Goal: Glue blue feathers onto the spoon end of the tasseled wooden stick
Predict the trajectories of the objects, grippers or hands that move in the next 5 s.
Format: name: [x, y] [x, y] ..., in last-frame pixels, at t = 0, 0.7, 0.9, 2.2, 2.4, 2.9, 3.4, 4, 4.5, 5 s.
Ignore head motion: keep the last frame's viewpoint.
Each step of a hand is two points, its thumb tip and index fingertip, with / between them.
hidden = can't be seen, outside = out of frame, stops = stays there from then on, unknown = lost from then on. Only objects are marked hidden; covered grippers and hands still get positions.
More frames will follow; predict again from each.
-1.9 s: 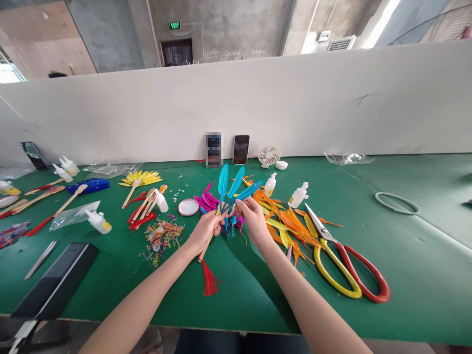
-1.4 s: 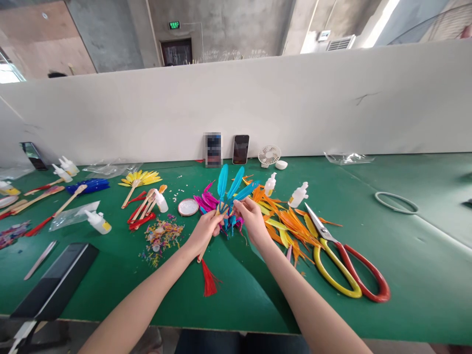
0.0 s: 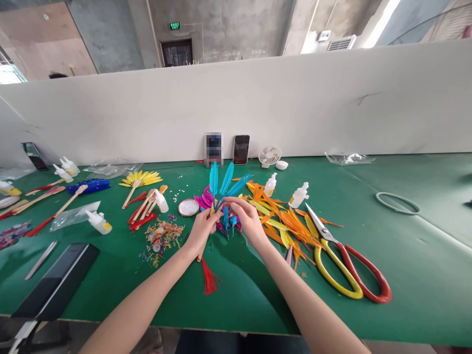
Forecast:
tasseled wooden stick with blue feathers: [214, 213] [210, 209] [211, 207] [197, 206] [196, 206] [196, 206] [197, 206] [200, 206] [205, 208] [206, 208]
bunch of loose blue feathers: [230, 222] hidden hidden [225, 213] [223, 214] [226, 213] [229, 209] [225, 206] [232, 211] [232, 216]
bunch of magenta feathers: [207, 201] [207, 201] [207, 201] [207, 201] [207, 201] [207, 201] [207, 201] [207, 201] [207, 201] [226, 209]
small bunch of orange and yellow feathers: hidden [241, 200] [241, 200] [241, 200] [241, 200] [241, 200] [241, 200] [241, 200] [241, 200] [228, 195]
left hand: [224, 211]/[222, 216] [214, 206]/[216, 202] [216, 205]/[218, 201] [206, 198]/[203, 206] [206, 198]/[201, 207] [207, 198]/[201, 207] [208, 202]/[203, 206] [211, 202]/[207, 208] [219, 206]/[212, 209] [220, 207]/[213, 209]
right hand: [231, 203]/[222, 200] [214, 215]/[221, 214] [209, 225]/[216, 224] [232, 216]/[231, 218] [222, 215]/[226, 219] [221, 227]/[223, 228] [228, 224]/[226, 225] [229, 219]/[226, 220] [238, 211]/[234, 210] [240, 211]/[241, 201]

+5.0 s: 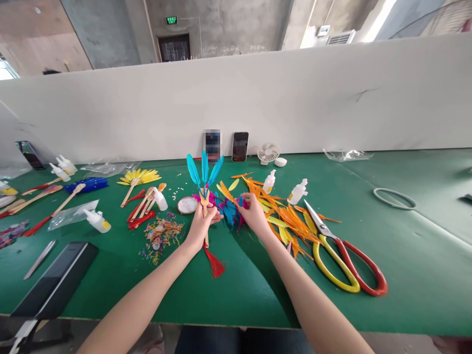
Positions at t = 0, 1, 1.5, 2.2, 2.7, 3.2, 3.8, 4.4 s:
bunch of loose blue feathers: [231, 213] [226, 221] [226, 221] [226, 221] [226, 221] [222, 211] [229, 197] [225, 202]
bunch of magenta feathers: [225, 206] [232, 210] [234, 211] [234, 211] [234, 211] [229, 210] [232, 190] [217, 194]
small bunch of orange and yellow feathers: [226, 192] [248, 187] [277, 183] hidden hidden hidden hidden hidden
left hand: [219, 205]/[212, 206] [222, 206]/[214, 207] [218, 205]/[211, 206] [220, 206]/[212, 206] [218, 205]/[211, 206] [214, 204]/[209, 205] [220, 208]/[211, 204] [216, 208]/[205, 199]
right hand: [239, 208]/[240, 198] [247, 207]/[249, 199] [261, 201]/[262, 196] [247, 205]/[245, 196] [232, 210]/[229, 215] [230, 222]/[230, 220] [231, 207]/[234, 207] [221, 209]/[223, 208]

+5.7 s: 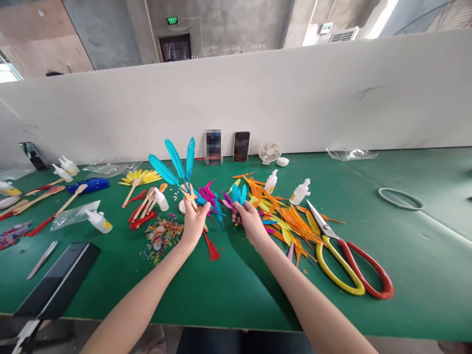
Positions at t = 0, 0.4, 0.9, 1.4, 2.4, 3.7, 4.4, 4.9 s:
tasseled wooden stick with blue feathers: [193, 203] [202, 204] [202, 205] [207, 204] [214, 208] [207, 205] [202, 204] [202, 203]
bunch of loose blue feathers: [238, 197] [223, 204] [231, 206] [244, 196] [251, 196] [241, 188] [237, 203] [228, 206]
bunch of magenta feathers: [230, 204] [237, 207] [250, 215] [251, 211] hidden [241, 236] stops
left hand: [211, 201]/[197, 195] [222, 209]/[209, 198] [221, 207]/[208, 199] [223, 212]/[212, 197] [231, 219]/[220, 197] [226, 212]/[212, 202] [221, 209]/[207, 201] [220, 208]/[207, 200]
right hand: [232, 200]/[237, 208] [220, 212]/[223, 215] [224, 208]/[225, 211] [233, 206]/[235, 204] [240, 197]/[239, 200] [235, 199]/[240, 204] [230, 206]/[234, 211] [216, 218]/[225, 220]

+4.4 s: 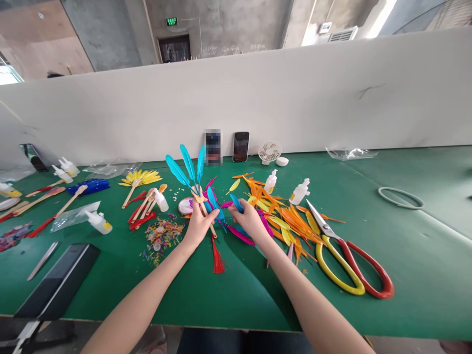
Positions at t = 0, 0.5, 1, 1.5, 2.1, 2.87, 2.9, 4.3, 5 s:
tasseled wooden stick with blue feathers: [202, 205] [201, 204] [201, 204] [206, 206] [203, 205] [203, 206] [203, 206] [223, 215] [221, 214]
bunch of loose blue feathers: [236, 204] [227, 207] [246, 197] [252, 193] [234, 200] [240, 197] [240, 197] [249, 193] [246, 192]
left hand: [221, 209]/[207, 202] [220, 208]/[207, 200] [217, 207]/[206, 201] [220, 208]/[212, 204] [219, 207]/[210, 203] [213, 203]/[210, 204] [213, 202]/[210, 204] [234, 217]/[231, 211] [231, 214]/[228, 209]
right hand: [230, 207]/[233, 211] [216, 218]/[225, 220] [232, 200]/[238, 207] [237, 198]/[242, 204] [221, 211]/[230, 216] [229, 207]/[236, 212] [229, 207]/[236, 212] [231, 200]/[241, 211] [229, 201]/[231, 205]

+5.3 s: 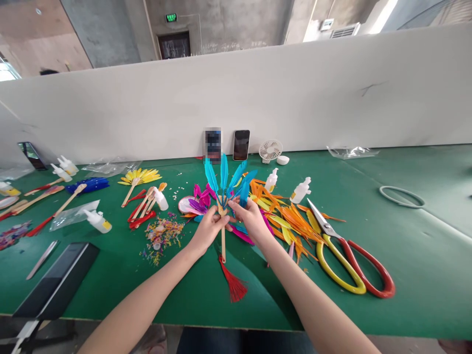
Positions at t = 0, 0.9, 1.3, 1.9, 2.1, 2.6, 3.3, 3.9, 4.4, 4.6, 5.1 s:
tasseled wooden stick with blue feathers: [222, 213] [218, 212] [205, 206] [205, 203] [211, 206] [225, 215] [222, 215] stops
bunch of loose blue feathers: [246, 190] [247, 194] [224, 209] [224, 207] [240, 195] [249, 190] [246, 190] stops
left hand: [233, 215]/[230, 208] [229, 210]/[222, 207] [213, 201]/[207, 202] [211, 198]/[210, 201] [219, 202]/[218, 205] [234, 216]/[227, 215] [230, 212]/[225, 216] [226, 213]/[222, 216] [229, 213]/[224, 216] [228, 213]/[224, 216] [225, 211]/[223, 213]
right hand: [229, 200]/[233, 205] [233, 196]/[232, 200] [213, 220]/[215, 220] [213, 215]/[216, 221] [228, 199]/[228, 205] [236, 195]/[244, 205] [232, 197]/[237, 204] stops

